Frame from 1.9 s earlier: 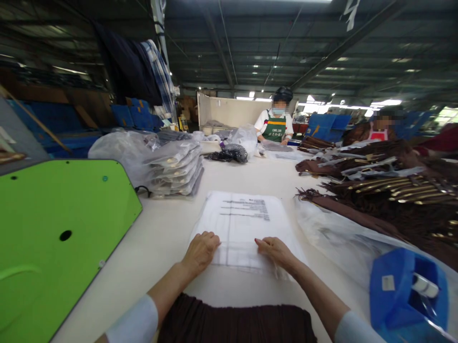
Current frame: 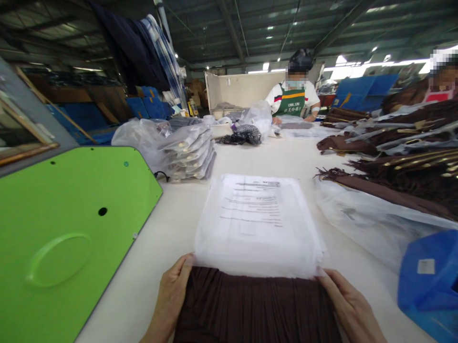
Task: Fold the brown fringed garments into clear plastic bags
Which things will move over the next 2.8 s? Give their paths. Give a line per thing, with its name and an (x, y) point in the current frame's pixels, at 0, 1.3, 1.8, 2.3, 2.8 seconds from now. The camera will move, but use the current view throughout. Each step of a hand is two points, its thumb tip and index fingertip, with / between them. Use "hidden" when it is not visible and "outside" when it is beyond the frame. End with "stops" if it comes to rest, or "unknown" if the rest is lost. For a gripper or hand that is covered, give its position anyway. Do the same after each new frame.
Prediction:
brown fringed garment: (256, 310) hidden (254, 322) (258, 322) (261, 302)
clear printed plastic bag: (258, 224) hidden (248, 252) (260, 260) (263, 244)

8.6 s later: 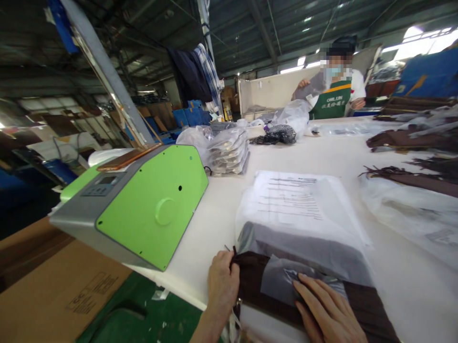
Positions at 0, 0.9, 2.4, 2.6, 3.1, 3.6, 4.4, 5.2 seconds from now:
left hand: (232, 265)/(237, 255) (275, 303)/(285, 287) unknown

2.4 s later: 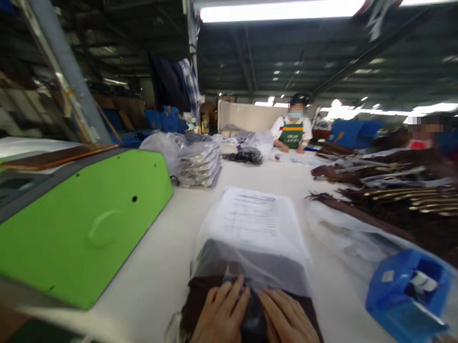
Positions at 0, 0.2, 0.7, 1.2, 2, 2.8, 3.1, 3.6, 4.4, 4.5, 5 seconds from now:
brown fringed garment: hidden (258, 302) (255, 299) (257, 302) (262, 302) (259, 298) (258, 295) (259, 300) (261, 294) (261, 298) (257, 290)

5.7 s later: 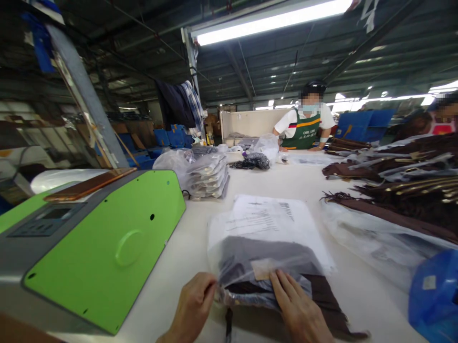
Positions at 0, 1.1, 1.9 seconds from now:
brown fringed garment: (272, 276) (261, 260) (261, 258)
clear printed plastic bag: (258, 246) (246, 248) (249, 245)
left hand: (213, 282)/(215, 291) (258, 299)/(261, 297) (256, 266)/(249, 259)
right hand: (291, 297)/(272, 276) (262, 272)/(256, 263) (308, 260)/(299, 246)

